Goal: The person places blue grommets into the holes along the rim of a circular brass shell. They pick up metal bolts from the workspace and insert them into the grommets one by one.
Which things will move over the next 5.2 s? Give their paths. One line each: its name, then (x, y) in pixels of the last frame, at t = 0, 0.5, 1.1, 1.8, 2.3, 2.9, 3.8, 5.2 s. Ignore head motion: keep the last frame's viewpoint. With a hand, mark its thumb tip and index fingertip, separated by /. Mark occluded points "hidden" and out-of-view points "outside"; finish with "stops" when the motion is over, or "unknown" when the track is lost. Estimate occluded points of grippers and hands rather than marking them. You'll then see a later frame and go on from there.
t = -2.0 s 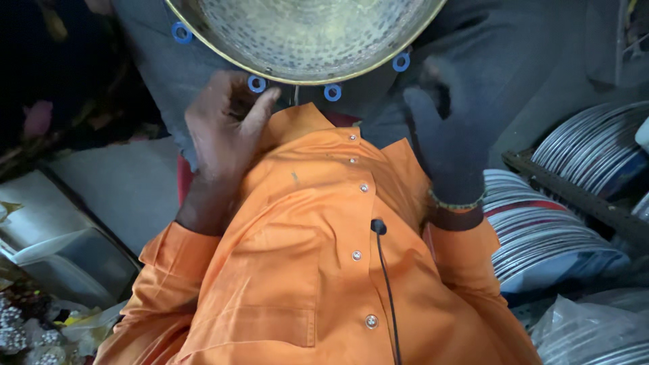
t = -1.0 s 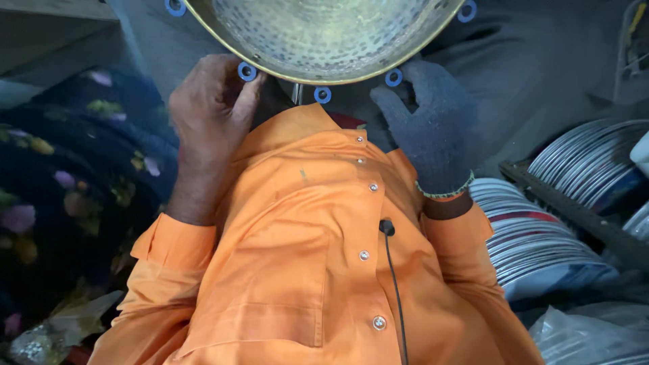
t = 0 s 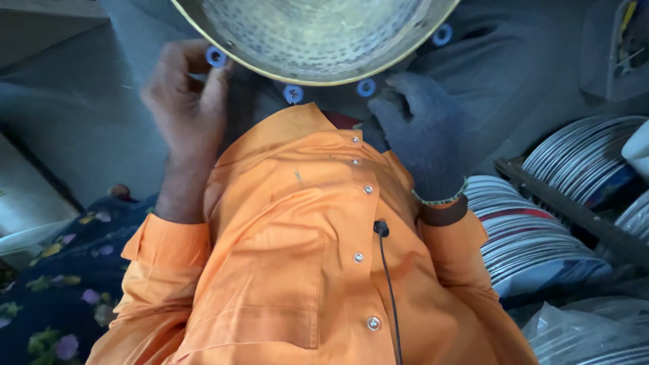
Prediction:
hammered brass drum shell with blue looped ring: (314, 32) (312, 33) (310, 31) (290, 27) (291, 24) (285, 21) (281, 23) (292, 24)
left hand: (225, 59)/(213, 58) (167, 12)/(152, 3) (217, 53)/(234, 27) (182, 11)/outside (177, 9)/outside outside outside (164, 18)/(170, 11)
right hand: (379, 101)/(394, 82) (387, 97)/(410, 65) (362, 114)/(369, 88) (437, 64)/(466, 31) (423, 56)/(448, 26) (365, 108)/(376, 82) (425, 73)/(445, 47) (410, 72)/(430, 46)

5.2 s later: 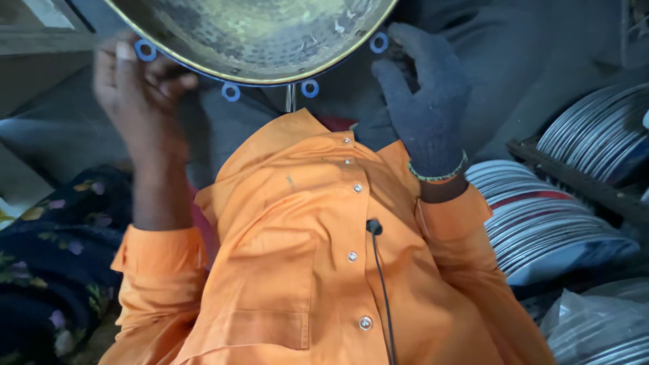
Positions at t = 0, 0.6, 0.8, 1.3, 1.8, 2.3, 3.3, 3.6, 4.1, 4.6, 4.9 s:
hammered brass drum shell with blue looped ring: (253, 32) (266, 34) (265, 34) (270, 36) (281, 32) (263, 37) (277, 38) (279, 38) (268, 39) (265, 40) (263, 39)
left hand: (132, 44)/(139, 37) (235, 93)/(226, 79) (236, 95)/(228, 79) (233, 101)/(220, 75) (254, 104)/(236, 81) (270, 96)/(244, 96) (248, 88)/(226, 90) (243, 87)/(222, 86) (230, 86)/(212, 86) (207, 85)/(189, 80) (181, 73)/(166, 64)
right hand: (380, 65)/(395, 36) (378, 57)/(392, 28) (380, 55)/(390, 25) (373, 64)/(376, 38) (329, 89)/(329, 76) (351, 74)/(368, 41) (318, 101)/(324, 83) (365, 85)/(370, 67) (365, 74)/(374, 42) (403, 51)/(416, 17) (394, 52)/(408, 17)

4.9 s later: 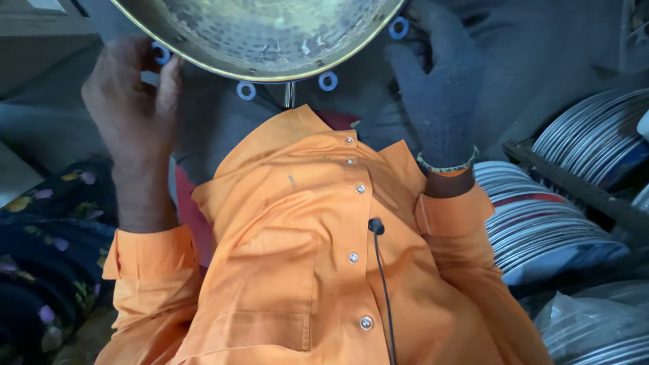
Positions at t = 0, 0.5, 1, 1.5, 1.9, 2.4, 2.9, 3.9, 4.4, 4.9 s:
hammered brass drum shell with blue looped ring: (262, 30) (253, 28) (258, 30) (267, 31) (273, 30) (278, 30) (281, 28) (285, 33) (278, 33) (279, 36)
left hand: (174, 62)/(159, 53) (143, 41)/(131, 28) (120, 3)/outside (165, 35)/(142, 34) (200, 65)/(179, 64) (193, 67)/(182, 62) (194, 65)/(185, 59) (225, 75)/(200, 67) (222, 74)/(202, 71) (226, 77)/(203, 72)
right hand: (397, 49)/(412, 15) (369, 76)/(380, 45) (344, 103)/(348, 79) (384, 66)/(395, 40) (367, 98)/(366, 67) (350, 97)/(350, 64) (325, 105)/(320, 77) (381, 79)/(393, 52) (348, 69)/(369, 50) (358, 62)/(368, 54)

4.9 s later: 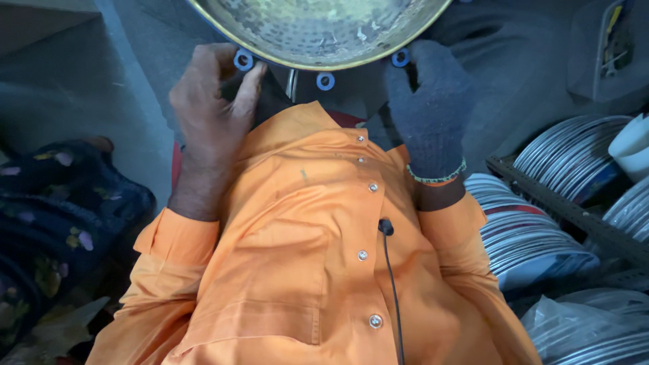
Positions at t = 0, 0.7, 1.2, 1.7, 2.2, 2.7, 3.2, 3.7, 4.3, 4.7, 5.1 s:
hammered brass drum shell with blue looped ring: (319, 27) (300, 18) outside outside outside outside outside outside outside outside outside
left hand: (259, 63)/(237, 55) (180, 10)/(172, 2) outside outside outside outside (149, 7)/outside (167, 49)/(150, 36) (177, 73)/(157, 50) (180, 76)/(159, 61) (175, 81)/(150, 53)
right hand: (393, 62)/(404, 55) (407, 75)/(415, 63) (447, 68)/(461, 44) (488, 46)/outside (488, 65)/(514, 16) (487, 80)/(502, 42) (517, 11)/outside (473, 55)/outside (450, 59)/(482, 11) (458, 55)/outside (458, 51)/outside

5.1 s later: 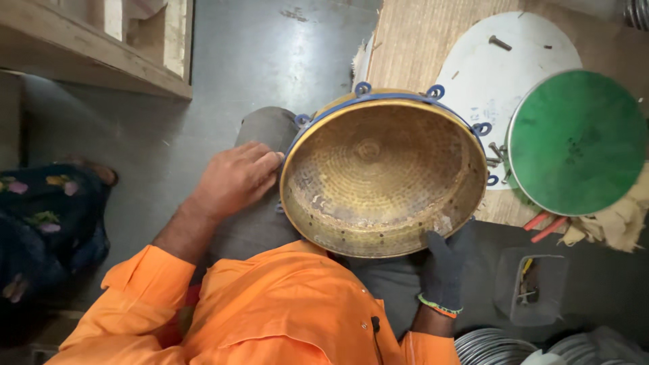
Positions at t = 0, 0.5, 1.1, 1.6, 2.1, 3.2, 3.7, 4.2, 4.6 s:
hammered brass drum shell with blue looped ring: (383, 174) (381, 171) (393, 172) (386, 184) (391, 187) (403, 188) (399, 187) (394, 187) (394, 187)
left hand: (276, 177)/(278, 159) (279, 171)/(276, 160) (295, 148)/(293, 135) (295, 151)/(292, 142) (306, 149)/(307, 151) (346, 162)/(340, 165) (358, 177)/(343, 165) (350, 178)/(342, 166) (349, 181)/(341, 172)
right hand: (430, 235)/(443, 210) (429, 229)/(441, 195) (487, 181)/(479, 166) (440, 240)/(444, 241) (441, 229)/(454, 212) (407, 229)/(421, 207) (393, 226)/(410, 205) (411, 228)/(426, 215) (434, 221)/(456, 210)

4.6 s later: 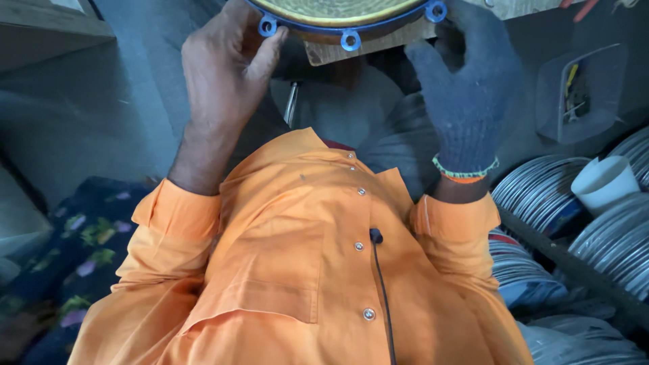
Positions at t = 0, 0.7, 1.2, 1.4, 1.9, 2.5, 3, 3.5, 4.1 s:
hammered brass drum shell with blue looped ring: (345, 15) (371, 30) (365, 29) (370, 28) (394, 13) outside outside outside outside
left hand: (279, 35)/(260, 24) (273, 47)/(262, 38) (263, 47)/(256, 32) (261, 41)/(250, 30) (258, 37)/(244, 26) (262, 42)/(252, 29) (264, 63)/(249, 54) (264, 79)/(251, 60) (264, 93)/(252, 72)
right hand: (420, 48)/(450, 14) (395, 106)/(405, 91) (399, 124)/(407, 103) (423, 137)/(428, 117) (564, 65)/(568, 36) (499, 78)/(502, 38) (495, 77)/(517, 24) (486, 77)/(503, 27) (481, 74)/(483, 60)

